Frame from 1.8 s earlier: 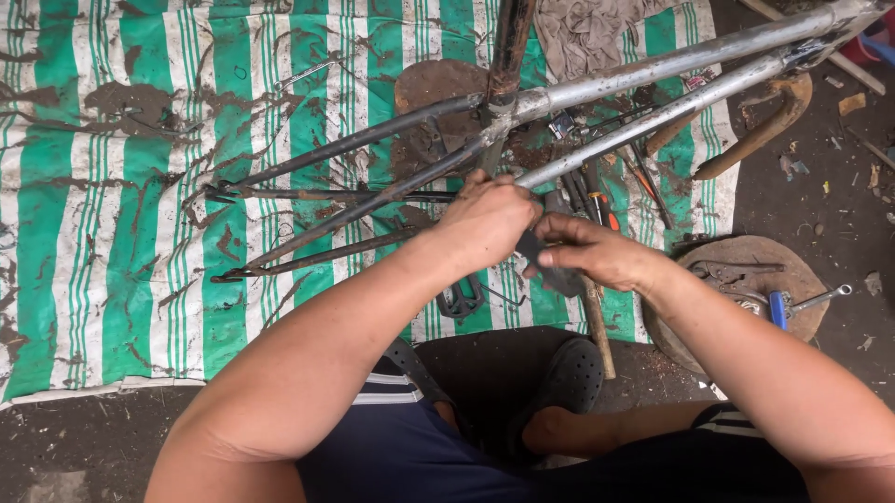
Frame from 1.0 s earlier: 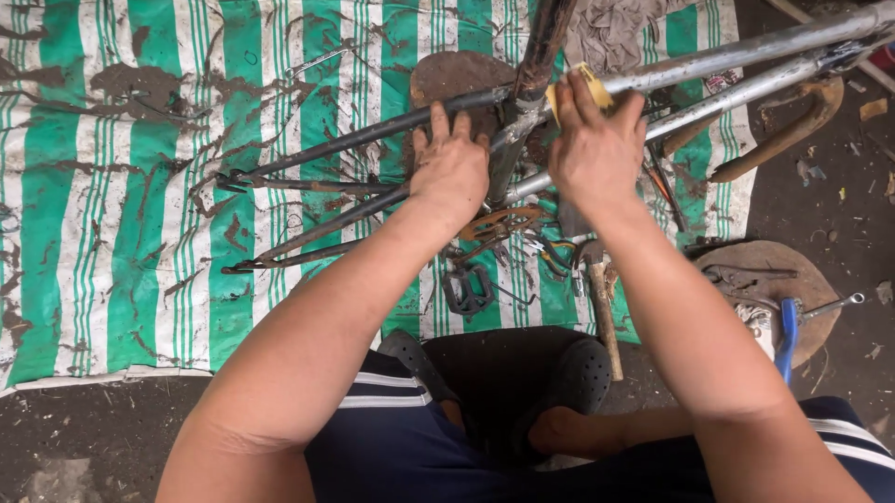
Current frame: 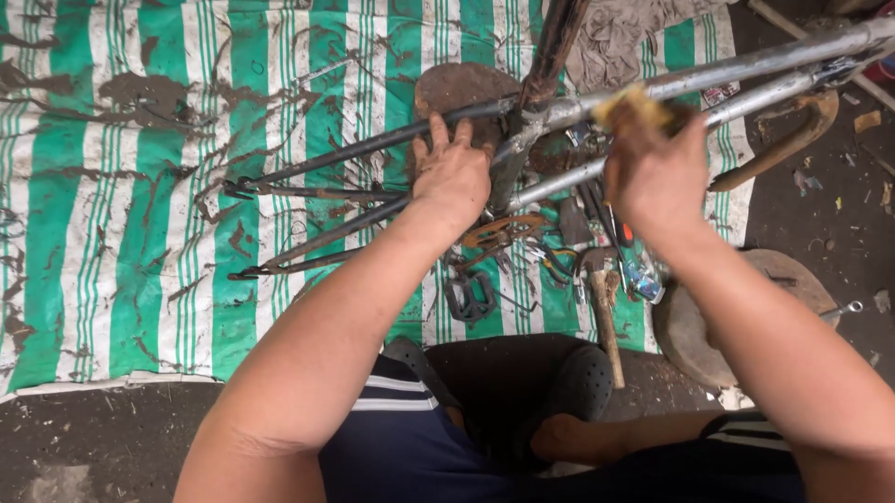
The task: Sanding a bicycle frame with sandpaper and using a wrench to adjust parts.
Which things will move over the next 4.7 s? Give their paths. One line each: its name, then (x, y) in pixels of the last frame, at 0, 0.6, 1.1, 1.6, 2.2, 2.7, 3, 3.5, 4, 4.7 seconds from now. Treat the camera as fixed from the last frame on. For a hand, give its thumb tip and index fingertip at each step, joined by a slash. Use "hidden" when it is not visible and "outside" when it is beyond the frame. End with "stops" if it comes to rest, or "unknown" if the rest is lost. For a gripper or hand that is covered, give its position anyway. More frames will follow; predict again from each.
small worn gray sandpaper with yellow back: (628, 108) (640, 204) (501, 260) (478, 285) (445, 280) (459, 281) (546, 215) (571, 194) (656, 228) (596, 209)
left hand: (475, 163)/(489, 152) (530, 195)/(513, 140) (467, 245)/(459, 242) (468, 277)/(447, 271) (435, 275)/(415, 259) (441, 273)/(426, 258) (527, 224)/(504, 210) (546, 230)/(529, 227) (627, 259)/(605, 256) (582, 226)/(558, 226)
right hand: (619, 148)/(611, 115) (660, 228)/(647, 195) (630, 244)/(624, 230) (607, 221)/(625, 211) (662, 256)/(660, 246) (519, 266)/(514, 252) (467, 263)/(456, 249) (471, 278)/(455, 280) (489, 304)/(478, 300) (475, 276)/(477, 273)

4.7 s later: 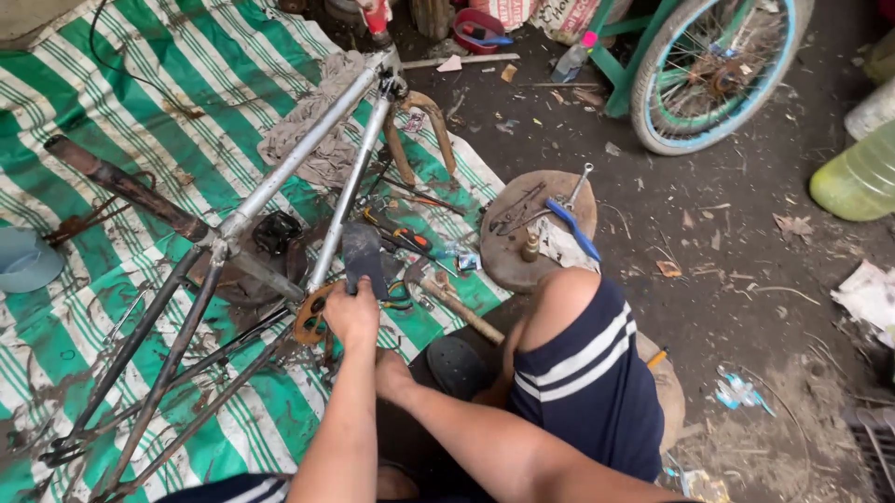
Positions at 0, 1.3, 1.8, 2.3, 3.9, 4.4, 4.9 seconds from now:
small worn gray sandpaper with yellow back: (364, 257) (382, 406) (403, 382) (427, 329) hidden hidden (395, 381)
left hand: (363, 274)/(357, 285) (383, 432)/(381, 437) (398, 411)/(400, 417) (427, 345)/(424, 349) unknown

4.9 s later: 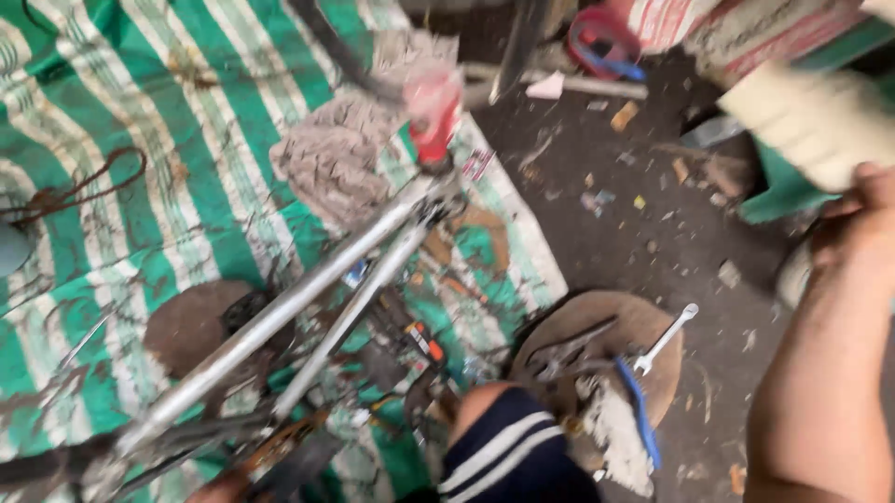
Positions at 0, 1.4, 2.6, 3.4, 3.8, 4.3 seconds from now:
small worn gray sandpaper with yellow back: (298, 465) outside stops
dark gray sandpaper sheet with cream back: (811, 123) (364, 500) outside outside outside (366, 472)
left hand: (289, 492)/(284, 467) (324, 470)/(331, 462) outside/(349, 485) (357, 473)/(359, 465) (351, 486)/(353, 469) (333, 483)/(317, 460)
right hand: (845, 191)/(849, 186) (372, 493)/(385, 430) (380, 495)/(386, 457) (364, 484)/(405, 484) outside (388, 452)/(417, 430)

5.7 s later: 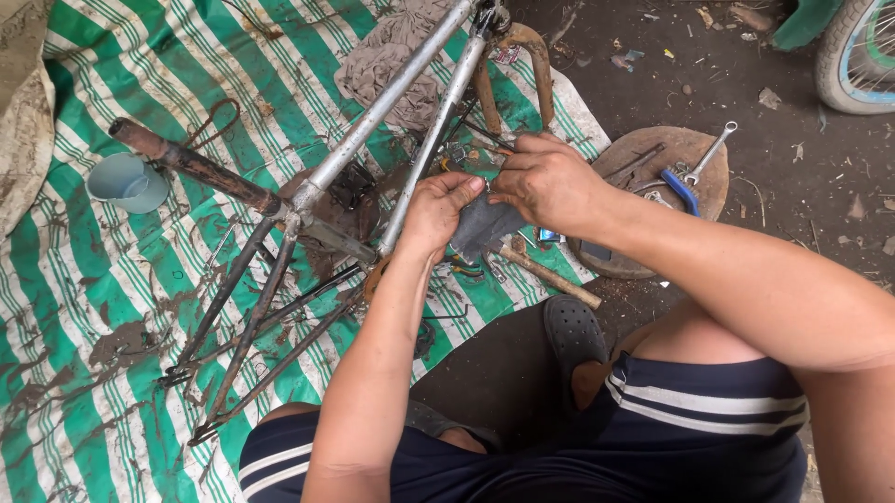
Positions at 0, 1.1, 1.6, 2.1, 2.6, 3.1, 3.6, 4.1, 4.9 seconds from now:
dark gray sandpaper sheet with cream back: (484, 224) (483, 209) (472, 185) (407, 233) (444, 234) (396, 280) (268, 158) stops
torn-off half of gray sandpaper: hidden hidden (528, 184) (523, 200) (601, 162) (611, 195) stops
left hand: (475, 183)/(478, 185) (459, 172)/(459, 197) (465, 173)/(460, 188) (401, 218)/(398, 240) (442, 231)/(424, 217) (386, 291)/(372, 275) (329, 269)/(255, 218) (327, 278)/(290, 221) (325, 275)/(290, 219)
right hand: (485, 201)/(503, 193) (496, 193)/(514, 188) (509, 190)/(519, 171) (529, 197)/(536, 182) (605, 160)/(613, 138) (404, 275)/(383, 261) (290, 197)/(260, 127) (280, 200)/(271, 136) (278, 189)/(271, 128)

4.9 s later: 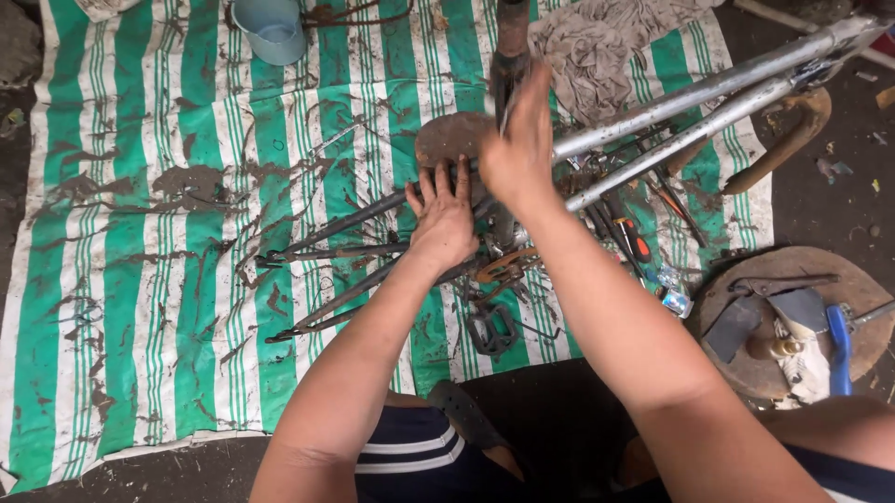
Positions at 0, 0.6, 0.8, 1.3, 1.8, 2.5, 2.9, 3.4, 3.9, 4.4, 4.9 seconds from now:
dark gray sandpaper sheet with cream back: (509, 95) (502, 83) (505, 114) (504, 126) (486, 58) (434, 85) (593, 111) outside (532, 4) (550, 10) (523, 10)
left hand: (462, 231)/(459, 158) (466, 235)/(460, 162) (463, 232)/(459, 160) (463, 238)/(455, 162) (463, 237)/(452, 160) (464, 227)/(455, 175) (468, 226)/(456, 160) (471, 225)/(456, 159) (475, 218)/(455, 152) (417, 113)/(433, 103) outside
right hand: (491, 130)/(534, 63) (497, 128)/(531, 44) (495, 149)/(535, 80) (490, 150)/(502, 95) (488, 105)/(495, 29) (401, 153)/(373, 98) (572, 163)/(606, 72) (460, 2)/(487, 11) unknown

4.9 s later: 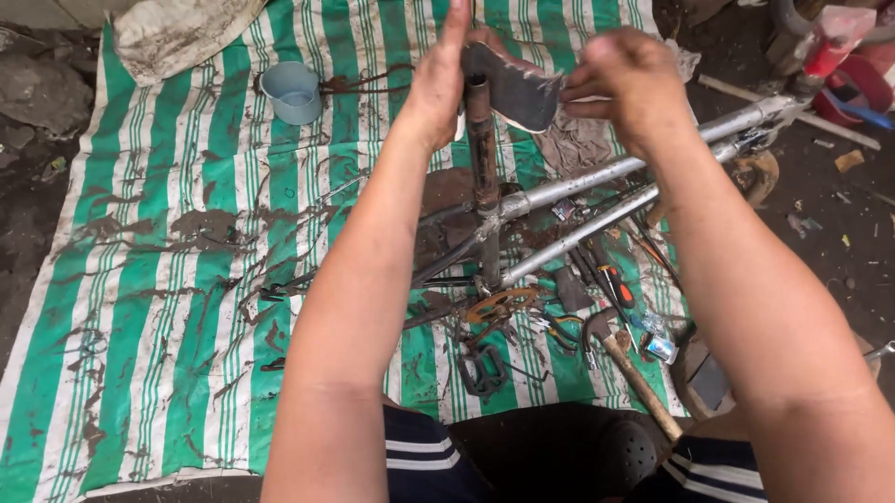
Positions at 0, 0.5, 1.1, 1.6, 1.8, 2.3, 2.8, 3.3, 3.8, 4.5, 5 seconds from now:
dark gray sandpaper sheet with cream back: (515, 87) (492, 84) (493, 97) (476, 127) (487, 96) (450, 77) (473, 64) (479, 104) (471, 93) (477, 104) (469, 117)
left hand: (455, 7)/(508, 64) (458, 71)/(473, 62) (458, 73)/(492, 32) (466, 51)/(462, 79) (432, 20)/(465, 63) (412, 65)/(430, 73) (430, 68)/(447, 51) outside/(460, 55) (466, 133)/(471, 72) (473, 22)/(447, 57) (467, 28)/(464, 74)
right hand: (569, 71)/(575, 62) (561, 210)/(566, 185) stops

